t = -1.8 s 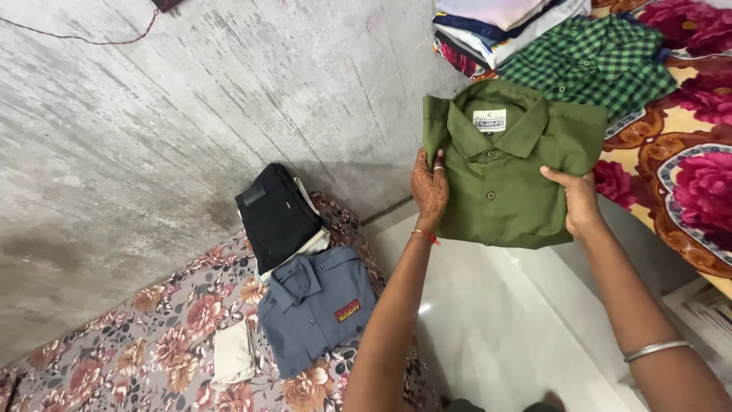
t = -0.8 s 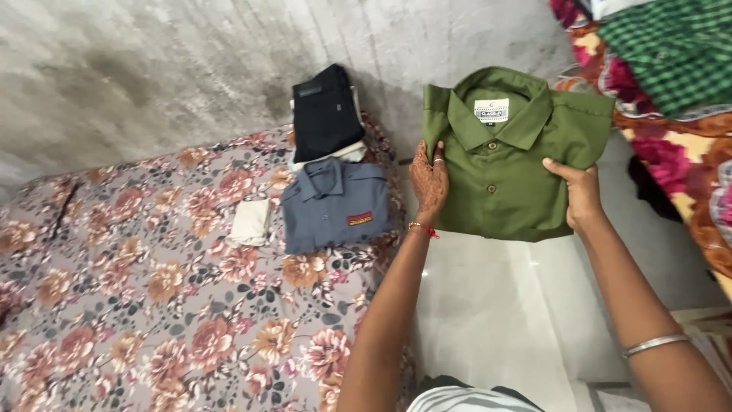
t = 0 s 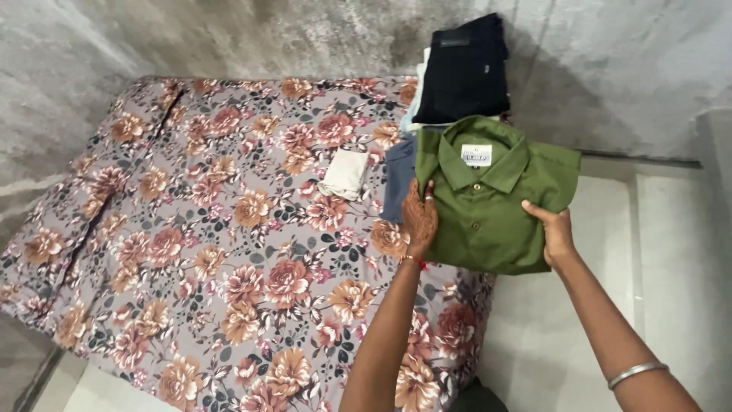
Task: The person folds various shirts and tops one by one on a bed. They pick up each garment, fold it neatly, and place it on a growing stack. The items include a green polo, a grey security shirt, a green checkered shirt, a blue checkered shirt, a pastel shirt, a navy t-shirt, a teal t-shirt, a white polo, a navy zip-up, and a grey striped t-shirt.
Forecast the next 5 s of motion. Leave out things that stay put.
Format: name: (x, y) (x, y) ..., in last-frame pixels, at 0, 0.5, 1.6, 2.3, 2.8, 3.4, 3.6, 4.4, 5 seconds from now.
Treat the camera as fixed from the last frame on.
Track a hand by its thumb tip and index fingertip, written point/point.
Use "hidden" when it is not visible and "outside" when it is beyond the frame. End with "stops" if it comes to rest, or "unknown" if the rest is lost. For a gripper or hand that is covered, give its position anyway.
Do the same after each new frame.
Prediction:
olive green collared shirt: (492, 197) (441, 234) (420, 261) (412, 257) (412, 257) (412, 257) (412, 257) (412, 257) hidden
left hand: (429, 186)/(424, 181) (395, 228)/(386, 217) (382, 255)/(370, 248) (414, 259)/(408, 237) (422, 236)/(414, 214) (484, 210)/(473, 181) (538, 205)/(528, 167) outside outside
right hand: (525, 204)/(533, 189) (466, 239)/(471, 230) (445, 269)/(456, 262) (417, 261)/(424, 242) (422, 233)/(420, 214) (487, 207)/(483, 184) (541, 200)/(541, 172) outside outside

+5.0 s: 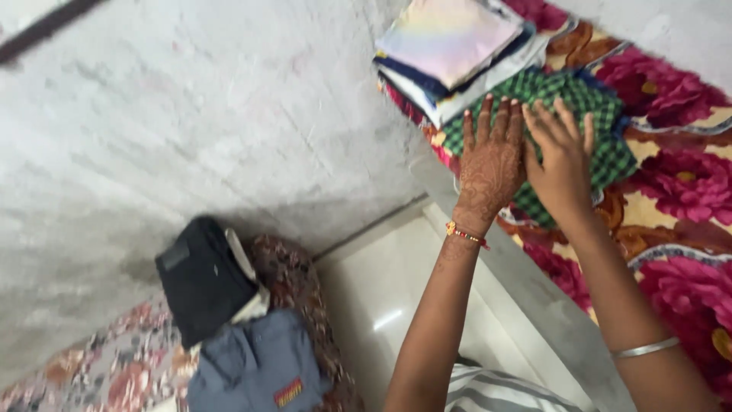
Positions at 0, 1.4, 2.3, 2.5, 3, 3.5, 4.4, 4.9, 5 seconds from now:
green checkered shirt: (547, 137) (534, 145) (509, 157) (508, 152) (508, 134) (498, 174) (435, 351) outside outside
left hand: (521, 145)/(514, 103) (514, 145)/(480, 126) (480, 139)/(470, 135) (473, 132)/(479, 127) (465, 122)/(464, 100) (447, 174)/(436, 142) (373, 358)/(360, 304) outside outside
right hand: (528, 144)/(525, 107) (564, 165)/(574, 166) (546, 164)/(553, 168) (550, 160)/(556, 163) (559, 143)/(566, 137) (558, 177)/(550, 168) (507, 339)/(500, 311) outside outside

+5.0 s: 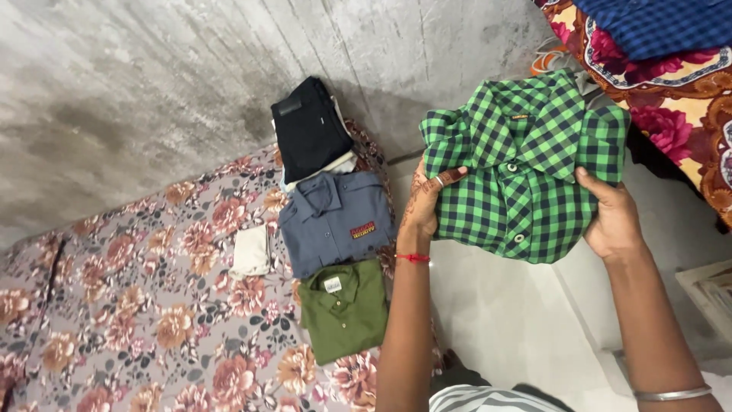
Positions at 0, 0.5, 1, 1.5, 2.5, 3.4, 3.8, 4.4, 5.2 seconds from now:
green checkered shirt: (519, 169) (526, 242) (424, 286) (360, 298) (355, 304) (332, 306) stops
left hand: (465, 174)/(448, 143) (476, 262)/(442, 222) (384, 308)/(365, 279) (332, 311)/(315, 296) (328, 318)/(304, 314) (330, 272)/(310, 248) (364, 240)/(342, 207) (498, 127)/(487, 82) (616, 17)/outside
right hand: (581, 169)/(577, 150) (589, 230)/(574, 208) (470, 272)/(461, 257) (383, 288)/(384, 279) (385, 303)/(397, 290) (332, 272)/(320, 246) (366, 236)/(352, 205) (531, 121)/(513, 82) (630, 23)/outside

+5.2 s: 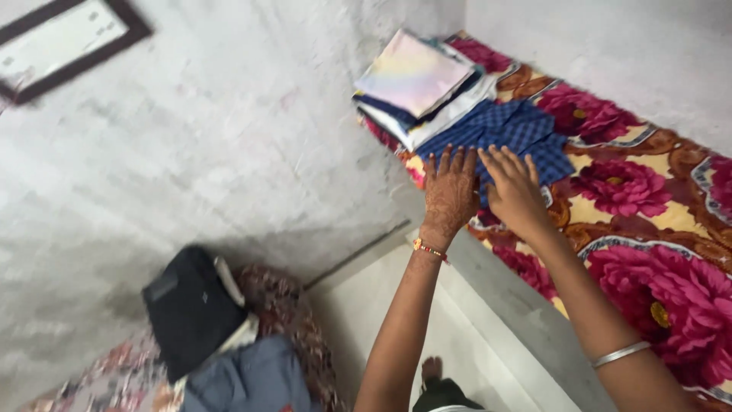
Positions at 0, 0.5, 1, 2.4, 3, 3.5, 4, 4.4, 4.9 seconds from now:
blue checkered shirt: (503, 137) (503, 137) (515, 168) (501, 195) (454, 284) (406, 396) outside outside outside
left hand: (475, 185)/(472, 147) (478, 211)/(496, 172) (522, 179)/(534, 184) (432, 181)/(438, 179) (374, 275)/(381, 272) (314, 376)/(327, 370) outside outside outside
right hand: (490, 187)/(484, 150) (509, 190)/(524, 164) (554, 164)/(554, 169) (547, 178)/(533, 186) (499, 255)/(483, 256) (454, 361)/(438, 348) outside outside outside

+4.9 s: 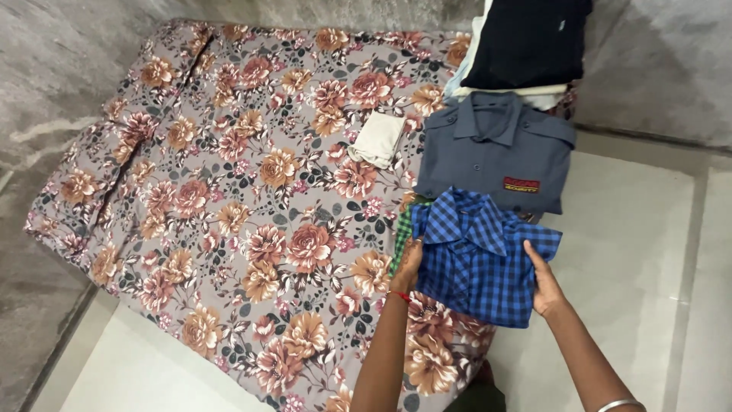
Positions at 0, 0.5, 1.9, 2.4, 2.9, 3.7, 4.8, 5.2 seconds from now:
blue checkered shirt: (476, 259) (454, 253) (442, 247) (442, 247) (442, 247) (442, 247) hidden hidden
left hand: (421, 235)/(422, 231) (410, 241)/(410, 237) (447, 237)/(440, 213) (452, 214)/(444, 188) (480, 190)/(470, 152) outside outside outside
right hand: (526, 242)/(509, 246) (502, 246)/(501, 253) (449, 234)/(461, 212) (455, 214)/(458, 190) (484, 190)/(483, 155) outside outside outside

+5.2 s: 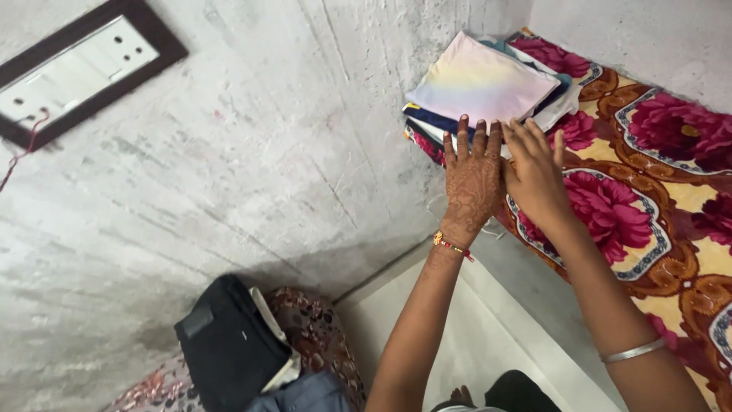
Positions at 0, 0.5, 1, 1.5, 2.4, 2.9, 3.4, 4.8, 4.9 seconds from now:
pastel tie-dye shirt: (482, 85) (482, 85) (482, 85) (445, 56) (502, 107) (513, 117) (518, 167) outside outside
left hand: (500, 162)/(493, 122) (473, 117)/(468, 83) (477, 151)/(488, 105) (457, 70)/(451, 60) (457, 97)/(466, 113) (416, 92)/(447, 99) (430, 142)/(467, 136) outside outside
right hand: (505, 165)/(506, 124) (478, 119)/(478, 88) (491, 127)/(489, 104) (494, 76)/(505, 66) (528, 91)/(506, 89) (570, 106)/(543, 102) (587, 139)/(554, 135) outside outside

